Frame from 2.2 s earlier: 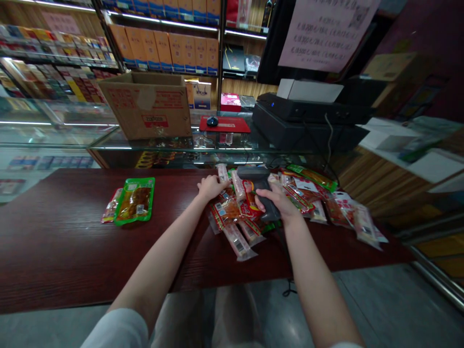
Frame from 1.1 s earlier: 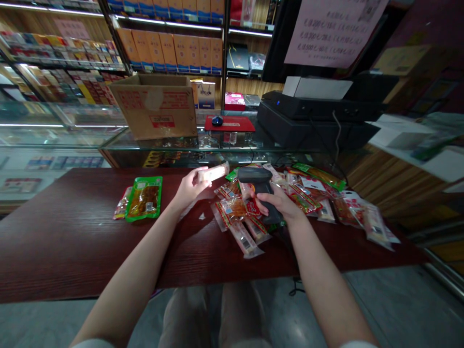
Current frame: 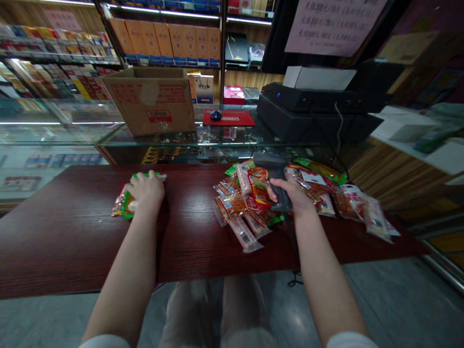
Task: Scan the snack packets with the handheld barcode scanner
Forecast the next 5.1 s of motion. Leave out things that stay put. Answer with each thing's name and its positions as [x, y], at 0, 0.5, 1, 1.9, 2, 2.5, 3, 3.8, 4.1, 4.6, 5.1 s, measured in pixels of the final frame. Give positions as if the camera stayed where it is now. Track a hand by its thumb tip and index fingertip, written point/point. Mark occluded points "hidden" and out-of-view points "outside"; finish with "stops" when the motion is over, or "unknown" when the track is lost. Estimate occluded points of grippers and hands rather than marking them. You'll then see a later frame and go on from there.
handheld barcode scanner: [276, 176] [279, 179] [281, 183] [261, 186] [261, 186] [268, 184] [268, 181] [276, 177] [267, 180] stops
white snack stick packet: [157, 179] [158, 196] stops
red and clear snack packet: [233, 201] [233, 201] [218, 193] [218, 169] [218, 169] [176, 174] [149, 180] [105, 194] stops
white snack stick packet: [244, 179] [244, 179] [244, 179] [244, 179] [244, 179] [244, 179] [244, 179] [230, 169] [213, 165] [211, 171] [158, 175]
left hand: [164, 177]/[160, 175] [220, 191]/[217, 194] [210, 192]/[204, 186] [214, 180]/[207, 172] [213, 181]/[208, 172] [167, 175]/[160, 163] [178, 184]/[159, 176] [225, 180]/[220, 175] [200, 183]/[201, 172] [199, 187]/[200, 176] [162, 183]/[155, 168]
right hand: [268, 180]/[265, 179] [272, 179]/[271, 178] [271, 179]/[272, 178] [255, 193]/[253, 190] [255, 194]/[253, 189] [260, 187]/[260, 182] [261, 186]/[262, 183] [269, 181]/[269, 180] [261, 187]/[260, 182] [257, 189]/[257, 185] [260, 186]/[260, 182]

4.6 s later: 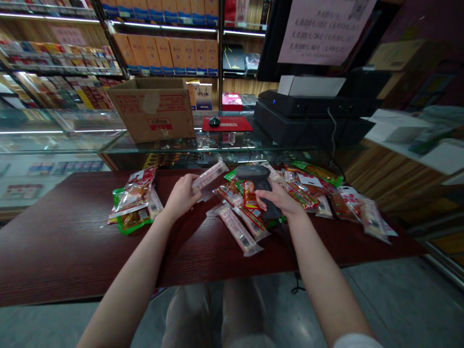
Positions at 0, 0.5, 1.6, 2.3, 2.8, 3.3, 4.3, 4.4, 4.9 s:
handheld barcode scanner: [261, 185] [264, 184] [269, 183] [257, 187] [259, 186] [261, 185] [276, 181] [279, 180] [284, 182]
white snack stick packet: [210, 176] [160, 180] [132, 187] stops
red and clear snack packet: [230, 194] [230, 194] [228, 183] [206, 160] [205, 162] [163, 167] [147, 192] [151, 194] [151, 194]
left hand: [199, 191]/[200, 180] [164, 188]/[157, 173] [225, 192]/[220, 186] [208, 183]/[202, 174] [207, 184]/[203, 176] [166, 182]/[152, 167] [182, 191]/[174, 186] [196, 188]/[191, 183] [243, 176]/[237, 171]
right hand: [255, 192]/[255, 189] [258, 190]/[258, 186] [262, 187]/[260, 185] [253, 196]/[250, 193] [254, 196]/[252, 192] [256, 193]/[252, 187] [269, 185]/[266, 182] [272, 183]/[271, 180] [276, 182]/[276, 179]

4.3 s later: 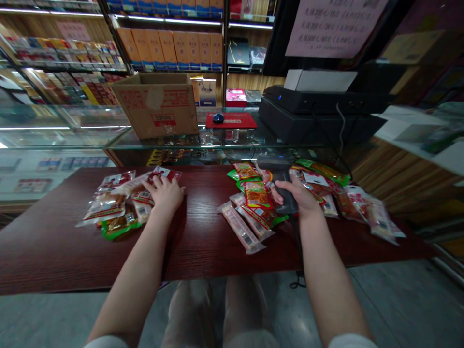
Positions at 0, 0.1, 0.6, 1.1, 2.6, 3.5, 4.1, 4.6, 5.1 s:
handheld barcode scanner: [281, 179] [283, 178] [288, 180] [288, 181] [259, 188] [287, 184] [283, 183] [275, 182] [270, 180]
small orange snack packet: [246, 171] [246, 171] [248, 169] [229, 174] [180, 163] [172, 183] stops
white snack stick packet: [254, 220] [254, 220] [254, 220] [254, 220] [254, 220] [254, 219] [240, 203] [208, 162] [216, 166]
left hand: [185, 188]/[177, 183] [198, 185]/[194, 180] [246, 173]/[240, 168] [229, 182]/[219, 170] [187, 159]/[189, 163] [237, 193]/[233, 188] [233, 190]/[225, 189] [196, 159]/[192, 155] [205, 163]/[198, 158]
right hand: [273, 182]/[270, 180] [276, 181]/[275, 177] [280, 180]/[280, 176] [278, 181]/[279, 178] [256, 196]/[253, 194] [276, 183]/[278, 181] [274, 184]/[274, 182] [267, 187]/[267, 184] [262, 187]/[265, 182]

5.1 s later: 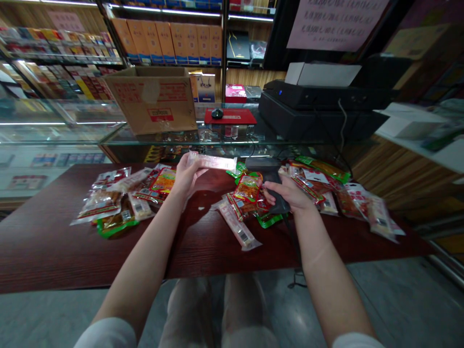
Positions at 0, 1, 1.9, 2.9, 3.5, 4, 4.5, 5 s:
handheld barcode scanner: [270, 177] [272, 178] [271, 179] [271, 178] [285, 178] [297, 193] [291, 200] [290, 202]
white snack stick packet: [214, 162] hidden [152, 178] stops
white snack stick packet: [239, 224] [239, 224] [202, 169] [175, 159] [164, 174] stops
small orange snack packet: [249, 187] [249, 187] [249, 187] [249, 187] [249, 187] [253, 185] [231, 181] [224, 178]
left hand: [203, 159]/[197, 154] [175, 172]/[170, 165] [194, 162]/[185, 157] [179, 164]/[172, 156] [201, 177]/[196, 172] [250, 190]/[244, 188] [208, 173]/[225, 172] [227, 187]/[209, 166]
right hand: [262, 184]/[265, 179] [264, 184]/[266, 178] [263, 184]/[263, 180] [262, 180]/[260, 177] [276, 178]/[276, 175] [290, 198]/[284, 193] [288, 206]/[282, 202] [286, 208]/[279, 204]

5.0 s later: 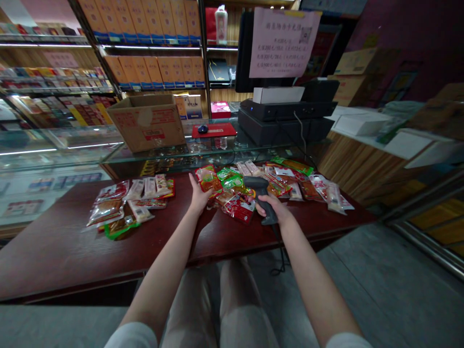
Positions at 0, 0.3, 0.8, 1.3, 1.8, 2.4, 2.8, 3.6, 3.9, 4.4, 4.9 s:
handheld barcode scanner: [261, 192] [257, 195] [254, 197] [260, 194] [262, 192] [265, 189] [263, 192] [262, 195] [262, 196] [257, 201] [258, 200]
small orange snack packet: [207, 179] [204, 178] [207, 181] [189, 179] [182, 188] [177, 191] stops
red and clear snack packet: [233, 206] [233, 206] [233, 206] [233, 206] [233, 206] [231, 210] [224, 199] [192, 197] [211, 198] [202, 192] [194, 199]
left hand: [213, 188]/[197, 173] [208, 184]/[203, 174] [203, 179]/[209, 176] [189, 179]/[187, 173] [189, 195]/[187, 189] [221, 198]/[214, 187] [215, 194]/[210, 192] [192, 187]/[197, 191] [203, 193]/[198, 191] [190, 186]/[197, 182] [186, 185]/[195, 177]
right hand: [258, 197]/[254, 196] [252, 202]/[247, 197] [250, 205]/[247, 202] [257, 198]/[254, 195] [260, 195]/[257, 194] [262, 192]/[257, 191] [261, 194]/[256, 193] [260, 199]/[255, 198] [260, 200]/[256, 200] [255, 206]/[251, 205] [256, 205]/[252, 204]

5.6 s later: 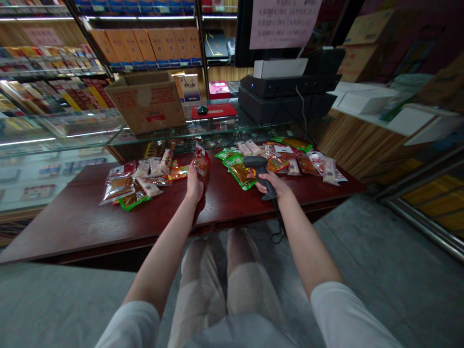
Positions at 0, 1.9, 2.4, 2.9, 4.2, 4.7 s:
handheld barcode scanner: [260, 171] [308, 146] [306, 149] [293, 152] [252, 152] [237, 151]
green snack packet: [228, 156] [229, 152] [230, 153] [228, 157] [197, 152] [184, 155]
left hand: [192, 162]/[198, 158] [247, 167]/[241, 154] [247, 168]/[242, 158] [244, 172]/[236, 166] [188, 152]/[191, 156] [199, 167]/[198, 163]
right hand: [258, 176]/[254, 175] [306, 145]/[306, 145] [299, 149]/[298, 150] [289, 151]/[287, 151] [250, 154]/[243, 155] [233, 153]/[228, 156]

